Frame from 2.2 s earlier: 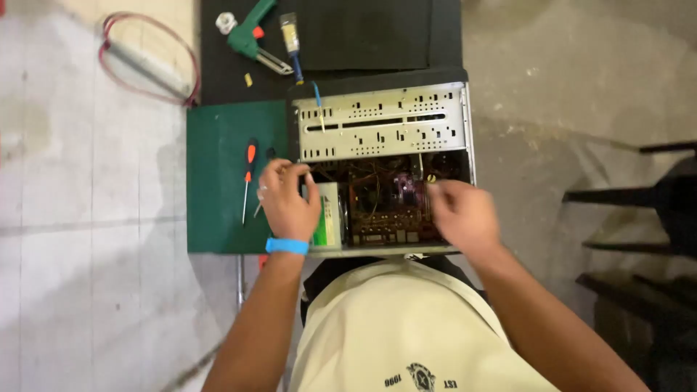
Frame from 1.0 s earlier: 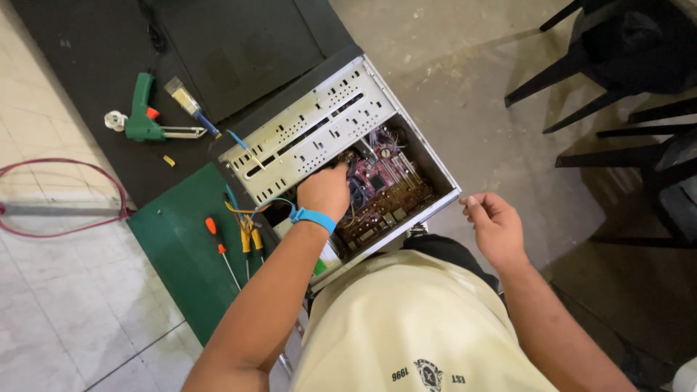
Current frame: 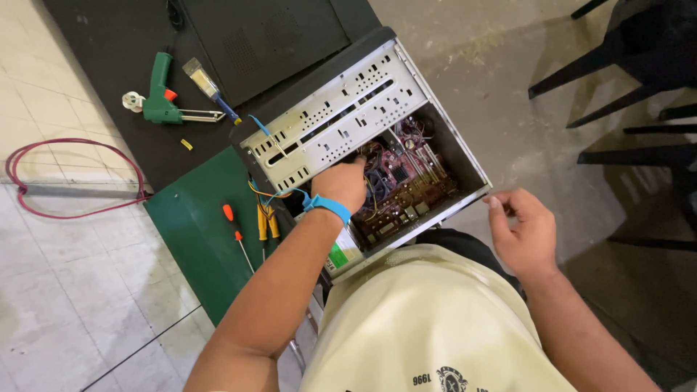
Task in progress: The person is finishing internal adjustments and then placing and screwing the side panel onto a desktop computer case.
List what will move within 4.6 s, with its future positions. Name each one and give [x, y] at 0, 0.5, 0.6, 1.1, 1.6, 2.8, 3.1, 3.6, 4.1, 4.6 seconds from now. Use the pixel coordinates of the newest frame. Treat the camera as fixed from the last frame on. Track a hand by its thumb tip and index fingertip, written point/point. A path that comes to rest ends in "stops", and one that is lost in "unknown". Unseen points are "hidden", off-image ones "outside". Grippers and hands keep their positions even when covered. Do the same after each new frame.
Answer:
left hand: [365, 186]/[359, 164] [377, 205]/[374, 208] [374, 202]/[371, 207] [363, 204]/[361, 208] [436, 188]/[431, 169] [354, 185]/[349, 167] [351, 177]/[353, 166] [348, 184]/[353, 177] [349, 179]/[352, 170] [346, 177]/[345, 164]
right hand: [495, 199]/[491, 202] [509, 180]/[499, 185] [511, 186]/[500, 188] [512, 191]/[502, 193] [504, 200]/[495, 203] [430, 209]/[426, 212] [398, 224]/[405, 224] [397, 222]/[404, 219] [382, 193]/[379, 165] [378, 174]/[379, 160]

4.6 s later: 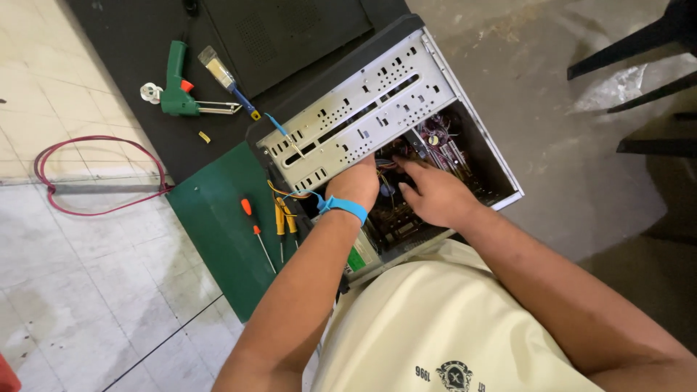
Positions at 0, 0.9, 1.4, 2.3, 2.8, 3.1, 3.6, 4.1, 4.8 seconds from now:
internal cable with black connector: [384, 162] [382, 170] [380, 163] [381, 162] [377, 162] [378, 162] [378, 161] [392, 175] [390, 178]
left hand: [364, 181]/[363, 166] [371, 170]/[363, 170] [370, 175]/[367, 157] [365, 177]/[365, 167] [366, 179]/[363, 178] [372, 173]/[362, 170] [366, 177]/[360, 169] [382, 175]/[385, 168] [384, 180]/[385, 174]
right hand: [397, 180]/[399, 162] [393, 182]/[391, 179] [389, 177]/[389, 174] [394, 174]/[391, 176] [387, 174]/[390, 170] [385, 181]/[390, 171] [387, 183]/[390, 163] [402, 181]/[399, 169] [399, 187]/[397, 176]

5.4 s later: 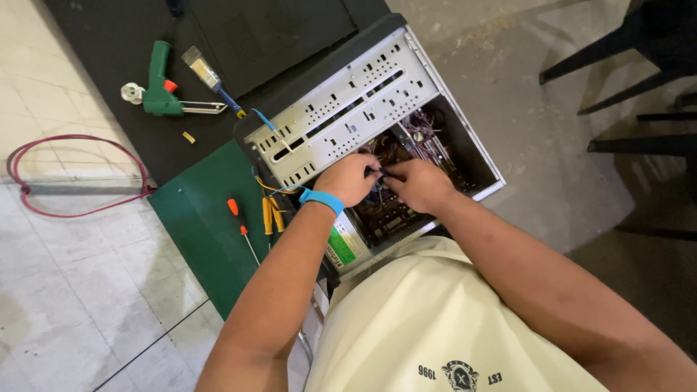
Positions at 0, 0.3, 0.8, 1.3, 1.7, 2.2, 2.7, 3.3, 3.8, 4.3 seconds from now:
internal cable with black connector: [380, 172] [382, 170] [384, 167] [408, 162] [406, 168] [401, 171] [399, 168] [397, 164] [405, 160] [410, 161]
left hand: [375, 174]/[376, 168] [384, 175]/[377, 171] [387, 173]/[378, 168] [391, 174]/[397, 164] [406, 176]/[401, 169] [400, 175]/[397, 170] [405, 176]/[398, 162] [398, 166]/[388, 163] [399, 156]/[395, 159] [396, 134]/[408, 137]
right hand: [389, 181]/[387, 173] [385, 178]/[386, 170] [388, 179]/[384, 167] [422, 166]/[412, 159] [412, 175]/[411, 162] [408, 176]/[399, 166] [406, 180]/[400, 168] [407, 176]/[401, 165] [409, 168]/[406, 159] [417, 165]/[413, 161]

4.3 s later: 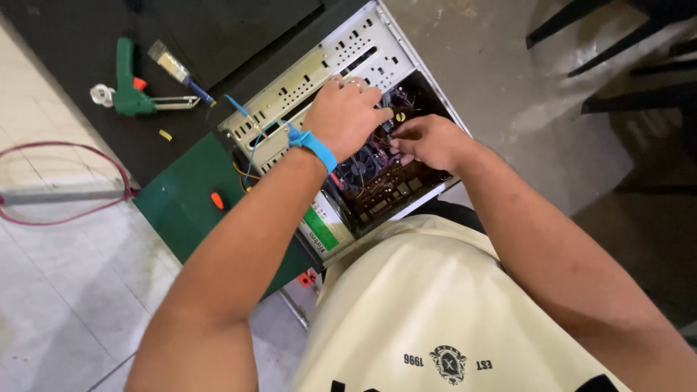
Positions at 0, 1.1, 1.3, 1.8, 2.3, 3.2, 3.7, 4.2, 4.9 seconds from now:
left hand: [371, 112]/[384, 115] [374, 123]/[379, 108] [377, 122]/[378, 108] [379, 121]/[379, 106] [379, 123]/[382, 107] [378, 126]/[385, 110] [378, 126]/[385, 109] [379, 126]/[386, 111] [399, 128]/[363, 81]
right hand: [397, 143]/[393, 140] [398, 142]/[396, 152] [395, 140]/[396, 140] [393, 138]/[393, 142] [396, 140]/[396, 144] [398, 141]/[397, 148] [394, 139]/[398, 147] [392, 137]/[393, 146] [456, 129]/[456, 121]

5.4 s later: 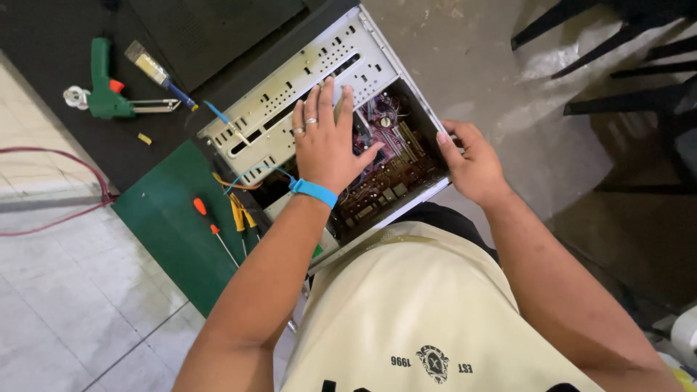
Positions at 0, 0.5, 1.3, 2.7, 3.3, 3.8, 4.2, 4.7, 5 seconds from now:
dark computer case side panel: [212, 27] [212, 27] [212, 27] [212, 27] [212, 27] [212, 27] [212, 27] outside [179, 10]
left hand: [380, 141]/[348, 90] [158, 190]/[190, 170] [220, 233]/[232, 226] [255, 218]/[253, 224] [243, 231]/[260, 239] [170, 148]/[179, 140] [229, 79]/[219, 72] [199, 69]/[197, 61] [184, 84]/[195, 75]
right hand: [441, 134]/[438, 124] [472, 113]/[460, 119] [324, 166]/[321, 153] [458, 139]/[438, 133] [460, 129]/[470, 146] [455, 139]/[468, 136] [460, 143]/[452, 137] [449, 145]/[440, 143] [446, 146]/[453, 145]

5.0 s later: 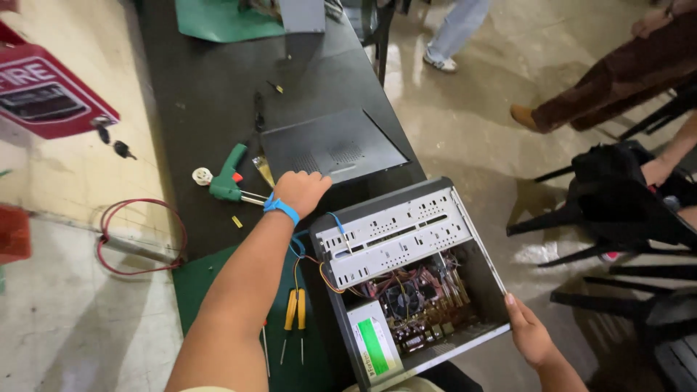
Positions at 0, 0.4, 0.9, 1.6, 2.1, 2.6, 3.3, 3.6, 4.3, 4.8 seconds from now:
dark computer case side panel: [332, 150] [344, 131] [423, 123] [471, 251] [559, 262] [522, 334] [526, 313] [564, 304] [550, 309] [537, 286]
left hand: [306, 192]/[317, 188] [316, 184]/[313, 181] [333, 229]/[326, 248] [376, 259]/[388, 265] [416, 299]/[437, 264] [434, 383]/[432, 379] [423, 364]/[419, 377] [328, 350]/[342, 349] [304, 298]/[305, 298] [278, 301]/[293, 290]
right hand: [509, 294]/[504, 296] [506, 296]/[500, 292] [502, 237]/[493, 193] [570, 302]/[545, 305] [686, 293]/[682, 275] unknown

